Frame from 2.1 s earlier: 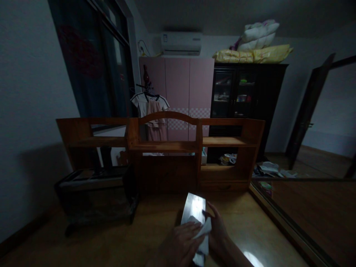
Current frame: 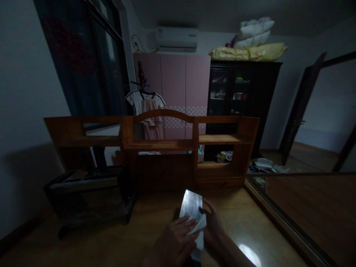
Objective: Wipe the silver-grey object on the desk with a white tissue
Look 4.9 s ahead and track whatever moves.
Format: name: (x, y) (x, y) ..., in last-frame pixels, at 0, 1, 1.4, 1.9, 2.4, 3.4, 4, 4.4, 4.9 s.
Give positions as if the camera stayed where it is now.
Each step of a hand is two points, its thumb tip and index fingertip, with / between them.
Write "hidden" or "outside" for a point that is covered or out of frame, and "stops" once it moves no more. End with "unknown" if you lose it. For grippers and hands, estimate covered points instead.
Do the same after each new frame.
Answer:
white tissue: (197, 224) (196, 220) (195, 219) (191, 218) (194, 219) (193, 221) (195, 220) (195, 217) (191, 207)
left hand: (195, 247)/(204, 234) (192, 233)/(201, 229) (192, 233)/(200, 228) (186, 227)/(195, 218) (190, 236)/(202, 227) (186, 225)/(198, 224) (192, 234)/(199, 218) (192, 233)/(199, 216) (189, 228)/(195, 210)

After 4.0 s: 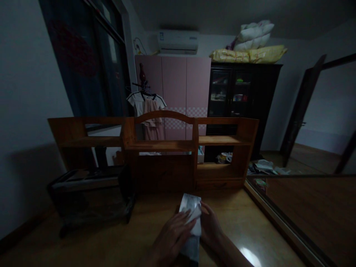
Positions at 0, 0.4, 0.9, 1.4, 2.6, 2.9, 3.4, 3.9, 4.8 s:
white tissue: (194, 220) (194, 217) (190, 207) (192, 214) (191, 208) (197, 221) (187, 204) (190, 212) (189, 212)
left hand: (191, 234)/(198, 218) (191, 233)/(198, 216) (188, 228)/(194, 210) (190, 228)/(197, 215) (189, 230)/(193, 211) (195, 241)/(203, 223) (185, 223)/(189, 206) (190, 227)/(196, 213) (186, 220)/(194, 210)

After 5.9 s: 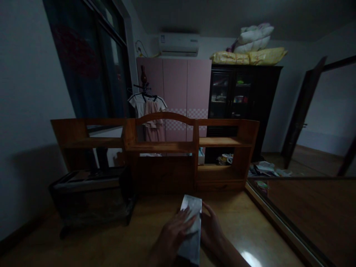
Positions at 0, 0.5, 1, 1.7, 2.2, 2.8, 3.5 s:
white tissue: (191, 217) (187, 209) (189, 209) (187, 211) (196, 220) (189, 211) (188, 209)
left hand: (188, 232)/(196, 217) (181, 221)/(187, 209) (189, 226)/(194, 211) (183, 220)/(189, 210) (195, 237)/(203, 222) (190, 228)/(195, 212) (187, 224)/(193, 211)

